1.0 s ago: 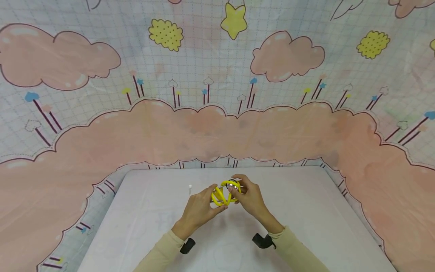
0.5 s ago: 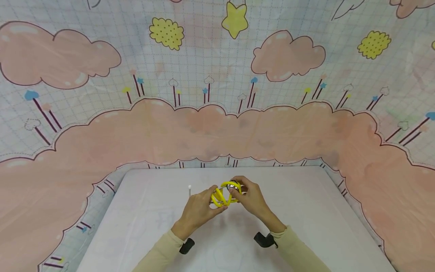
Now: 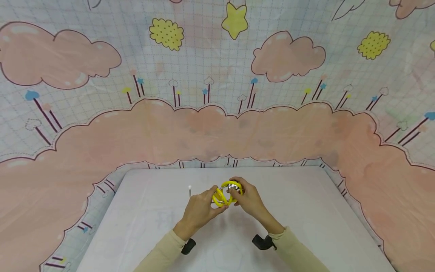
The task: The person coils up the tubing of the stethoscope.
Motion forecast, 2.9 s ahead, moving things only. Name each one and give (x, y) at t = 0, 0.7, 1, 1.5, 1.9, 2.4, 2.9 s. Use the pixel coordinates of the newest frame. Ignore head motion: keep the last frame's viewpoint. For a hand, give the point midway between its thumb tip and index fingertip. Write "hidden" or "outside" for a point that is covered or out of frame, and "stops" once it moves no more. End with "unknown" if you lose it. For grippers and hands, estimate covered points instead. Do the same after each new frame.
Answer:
left hand: (218, 198) (213, 197) (212, 198) (209, 196) stops

